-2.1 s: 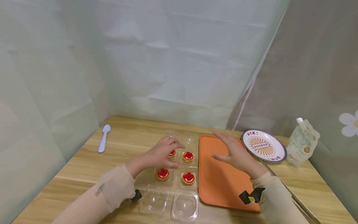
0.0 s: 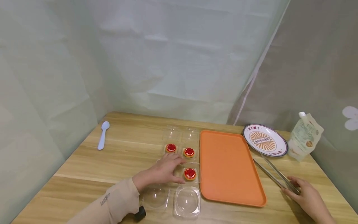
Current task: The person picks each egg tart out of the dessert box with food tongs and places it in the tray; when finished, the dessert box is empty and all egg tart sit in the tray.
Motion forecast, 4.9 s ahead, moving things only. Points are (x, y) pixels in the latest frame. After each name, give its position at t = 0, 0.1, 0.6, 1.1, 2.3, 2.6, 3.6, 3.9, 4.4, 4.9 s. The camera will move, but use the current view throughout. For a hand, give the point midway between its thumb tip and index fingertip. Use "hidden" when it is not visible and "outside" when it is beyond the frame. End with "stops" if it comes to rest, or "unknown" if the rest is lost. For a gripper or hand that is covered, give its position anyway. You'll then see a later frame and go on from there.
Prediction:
metal food tongs: (278, 176) (278, 176) (279, 176) (279, 177) (255, 172) hidden (215, 180) (208, 179) (205, 177) (204, 177)
right hand: (280, 185) (280, 185) (280, 185) (286, 183) (275, 177) (259, 176) (225, 179) (221, 178) stops

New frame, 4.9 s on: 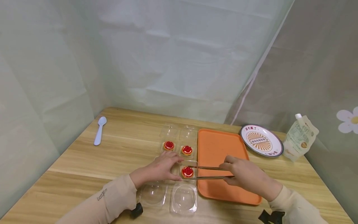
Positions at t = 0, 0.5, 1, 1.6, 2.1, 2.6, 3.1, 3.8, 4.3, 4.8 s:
metal food tongs: (213, 173) (217, 170) (227, 166) (243, 169) (252, 176) (254, 177) (257, 173) (227, 166) (205, 166) (190, 168)
egg tart with red topping: (187, 172) (189, 168) (198, 163) (213, 165) (223, 171) stops
left hand: (178, 170) (177, 170) (178, 170) (177, 169) (177, 169) (177, 169) (175, 166) (156, 161) (150, 163) (151, 166)
right hand: (216, 176) (219, 173) (230, 169) (243, 174) (254, 181) (257, 182) (261, 180) (231, 171) (207, 170) (193, 172)

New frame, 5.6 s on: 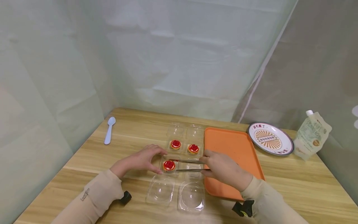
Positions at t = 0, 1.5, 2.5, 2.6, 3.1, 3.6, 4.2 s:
metal food tongs: (193, 166) (220, 160) (242, 175) (242, 175) (244, 178) (245, 171) (231, 153)
egg tart with red topping: (169, 166) (192, 156) (214, 169) stops
left hand: (159, 165) (159, 165) (158, 164) (158, 164) (159, 161) (169, 150) (182, 143)
right hand: (196, 169) (222, 165) (243, 180) (243, 180) (247, 183) (247, 177) (235, 159)

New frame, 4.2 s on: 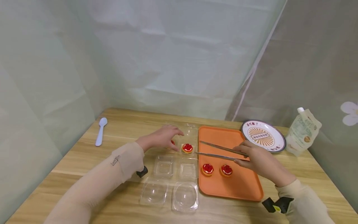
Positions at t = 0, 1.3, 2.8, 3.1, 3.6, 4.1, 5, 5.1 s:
metal food tongs: (225, 152) (209, 147) (222, 147) (230, 150) (241, 158) (248, 163) stops
egg tart with red topping: (187, 148) (188, 148) (199, 144) (205, 146) (217, 153) (222, 158) stops
right hand: (228, 158) (211, 149) (226, 152) (233, 155) (244, 163) (249, 167) stops

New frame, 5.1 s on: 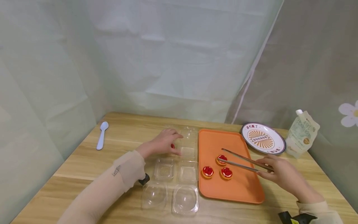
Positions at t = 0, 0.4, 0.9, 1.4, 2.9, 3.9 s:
metal food tongs: (249, 164) (240, 161) (228, 156) (208, 147) (189, 145) (198, 139)
egg tart with red topping: (172, 146) (172, 146) (172, 146) (172, 146) (169, 146) (176, 139)
left hand: (176, 146) (168, 143) (161, 144) stops
right hand: (250, 169) (243, 166) (231, 161) (210, 151) (190, 148) (199, 144)

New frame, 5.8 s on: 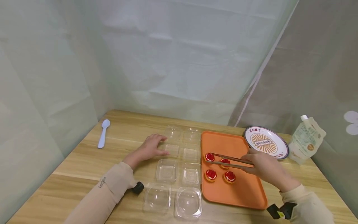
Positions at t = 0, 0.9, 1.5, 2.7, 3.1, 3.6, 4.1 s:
metal food tongs: (235, 162) (237, 166) (245, 165) (273, 172) (279, 179) (281, 181) (279, 182)
right hand: (236, 167) (238, 170) (245, 169) (277, 182) (283, 188) (284, 190) (283, 191)

